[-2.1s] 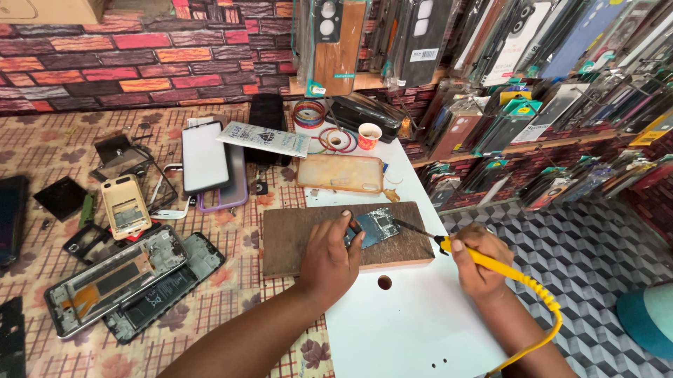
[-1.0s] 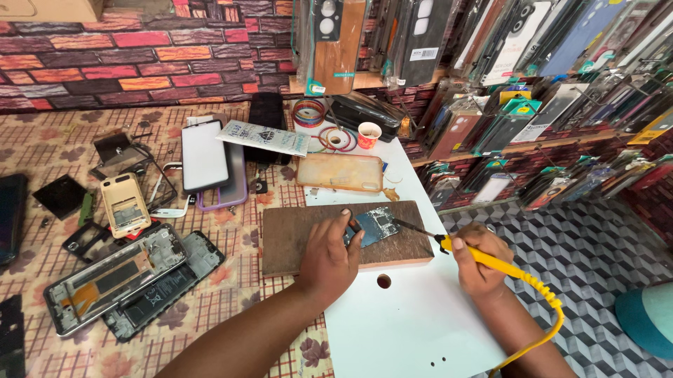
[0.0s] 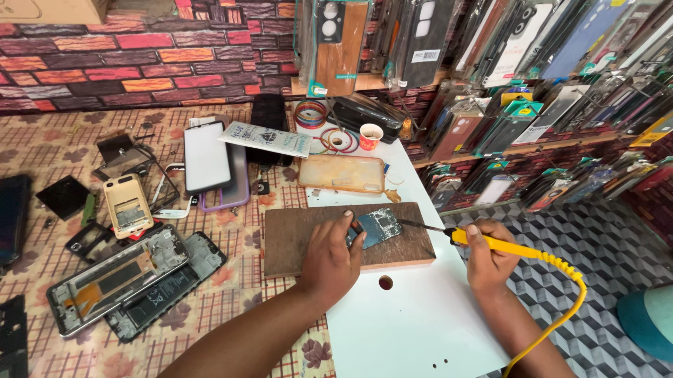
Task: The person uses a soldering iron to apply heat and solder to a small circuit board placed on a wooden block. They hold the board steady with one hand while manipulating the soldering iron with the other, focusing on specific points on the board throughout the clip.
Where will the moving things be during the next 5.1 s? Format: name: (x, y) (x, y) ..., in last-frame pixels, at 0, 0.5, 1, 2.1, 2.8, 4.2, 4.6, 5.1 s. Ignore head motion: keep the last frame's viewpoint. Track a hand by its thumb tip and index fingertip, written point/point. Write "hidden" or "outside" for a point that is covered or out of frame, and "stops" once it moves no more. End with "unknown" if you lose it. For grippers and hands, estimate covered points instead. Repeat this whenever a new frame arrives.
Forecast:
yellow soldering iron: (490, 243) (487, 245) (492, 247) (495, 245) (488, 247) (484, 247) (474, 268) (493, 238)
right hand: (473, 229)/(470, 233) (471, 232)/(470, 237) (477, 233)/(475, 238) (481, 232)/(479, 233) (472, 233)/(470, 238) (466, 234)/(464, 237) (452, 248)/(457, 253) (478, 228)/(475, 227)

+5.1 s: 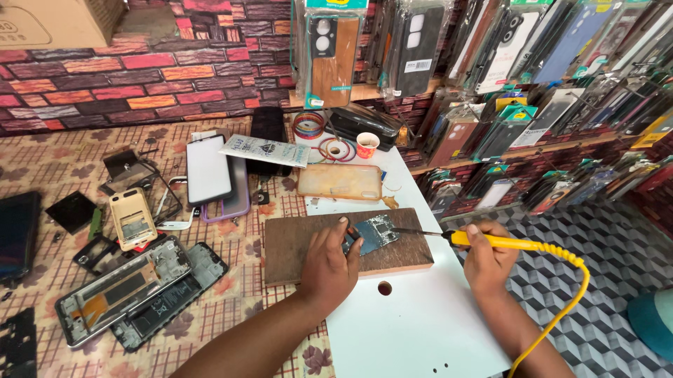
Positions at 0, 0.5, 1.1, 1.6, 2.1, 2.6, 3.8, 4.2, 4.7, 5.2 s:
yellow soldering iron: (489, 240) (486, 240) (486, 240) (480, 251) (489, 243) (487, 243) (488, 248) (481, 263) (487, 250) (485, 251)
right hand: (474, 231)/(472, 230) (470, 231)/(468, 232) (469, 231)/(467, 232) (461, 240)/(462, 245) (472, 235)/(470, 236) (470, 234)/(468, 235) (472, 238)/(469, 241) (462, 249)/(464, 254) (472, 240)/(470, 243) (469, 240)/(467, 243)

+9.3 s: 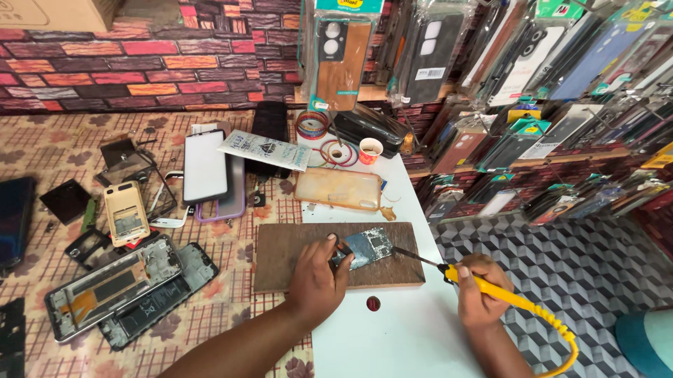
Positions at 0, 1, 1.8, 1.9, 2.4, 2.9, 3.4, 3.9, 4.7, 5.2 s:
yellow soldering iron: (482, 285) (478, 283) (477, 285) (477, 285) (482, 281) (476, 290) (455, 315) (490, 258) (476, 279) (487, 266)
left hand: (349, 257)/(332, 237) (354, 260)/(341, 235) (355, 261)/(344, 241) stops
right hand: (465, 268)/(464, 270) (462, 266)/(462, 269) (460, 268)/(463, 272) (459, 268)/(463, 273) (465, 264)/(464, 269) (457, 271)/(460, 276) (434, 290)/(439, 290) (475, 247)/(471, 251) (458, 265)/(458, 268) (472, 254)/(468, 255)

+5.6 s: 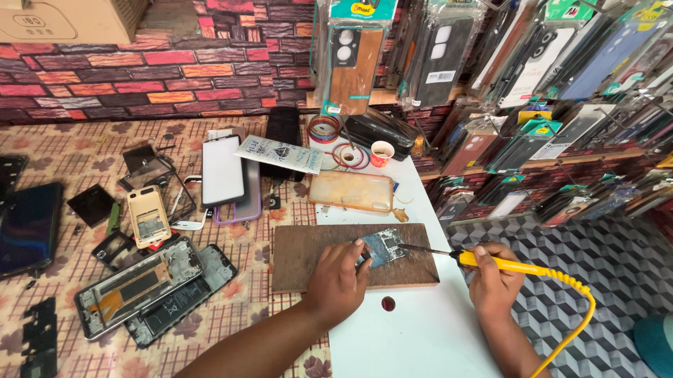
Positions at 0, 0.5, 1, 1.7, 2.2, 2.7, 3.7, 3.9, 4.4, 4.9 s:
yellow soldering iron: (497, 262) (492, 268) (497, 269) (491, 267) (494, 272) (493, 270) (489, 278) (489, 279) (484, 280) (494, 272)
right hand: (481, 252)/(478, 252) (474, 255)/(471, 257) (482, 256)/(480, 256) (475, 256)/(471, 257) (479, 260)/(479, 259) (477, 259)/(476, 258) (472, 263)/(472, 265) (472, 264)/(471, 265) (465, 264)/(466, 267) (477, 260)/(475, 261)

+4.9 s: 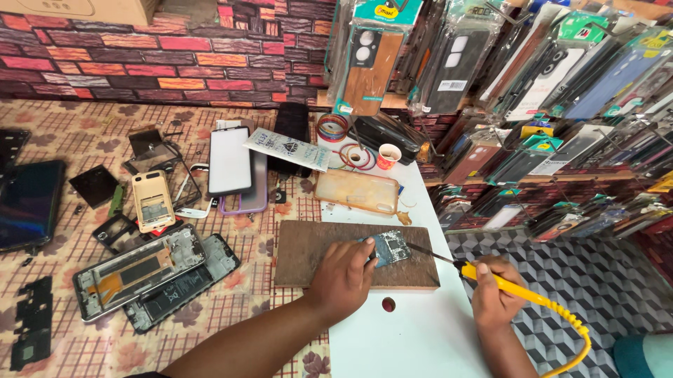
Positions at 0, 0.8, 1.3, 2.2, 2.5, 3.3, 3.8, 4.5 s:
yellow soldering iron: (498, 281) (500, 274) (505, 270) (497, 279) (494, 285) (488, 286) stops
right hand: (483, 268)/(480, 269) (485, 261)/(482, 261) (492, 258)/(488, 257) (480, 264)/(481, 266) (478, 269)/(476, 269) (469, 270)/(470, 273) stops

